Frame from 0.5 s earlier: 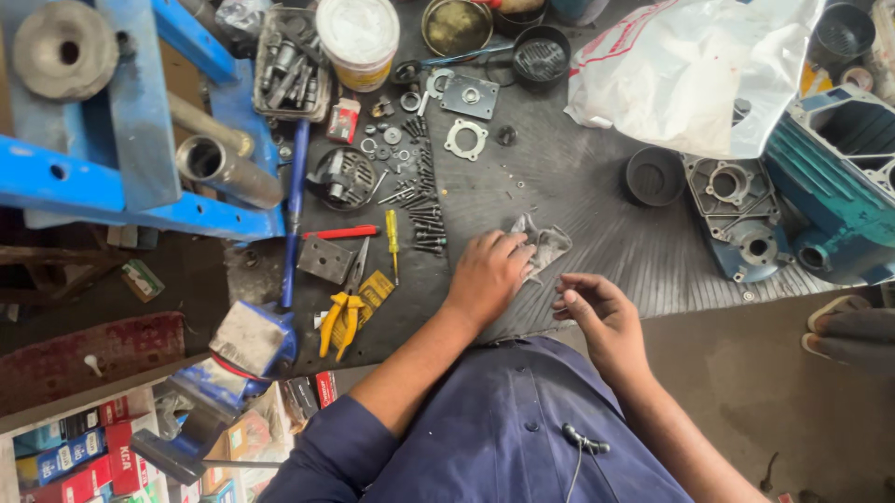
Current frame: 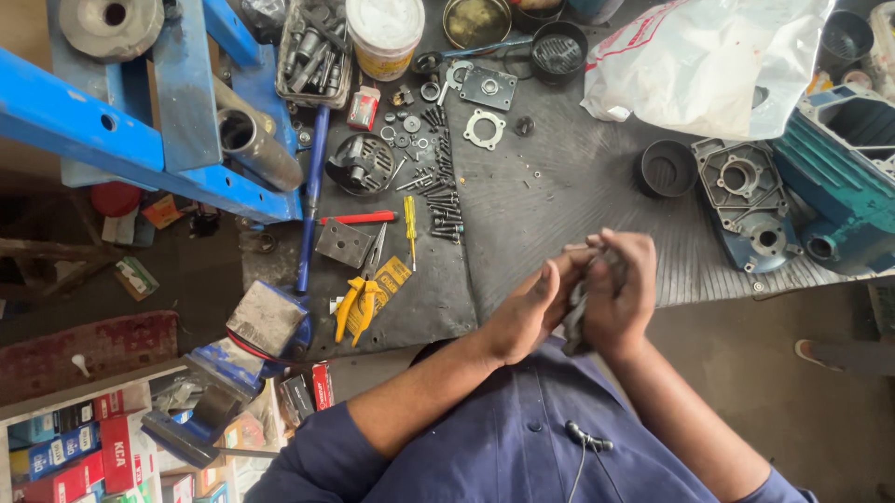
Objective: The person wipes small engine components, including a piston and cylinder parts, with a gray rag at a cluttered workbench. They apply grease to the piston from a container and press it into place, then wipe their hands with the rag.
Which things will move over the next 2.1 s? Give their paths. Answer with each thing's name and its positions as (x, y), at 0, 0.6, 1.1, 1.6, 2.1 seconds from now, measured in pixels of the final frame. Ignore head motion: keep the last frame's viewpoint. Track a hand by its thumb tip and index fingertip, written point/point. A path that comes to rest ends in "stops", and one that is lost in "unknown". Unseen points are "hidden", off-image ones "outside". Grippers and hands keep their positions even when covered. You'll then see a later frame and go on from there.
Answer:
gray rag: (590, 291) (603, 288) (561, 251) (563, 296) (586, 311)
left hand: (545, 263)/(606, 249) (599, 334)/(602, 289) (555, 281)/(562, 244) (572, 304)/(560, 297) (570, 332)/(574, 303)
right hand: (593, 257)/(601, 228) (638, 232)/(598, 235) (682, 246)/(611, 218) (634, 332)/(588, 226) (736, 269)/(609, 238)

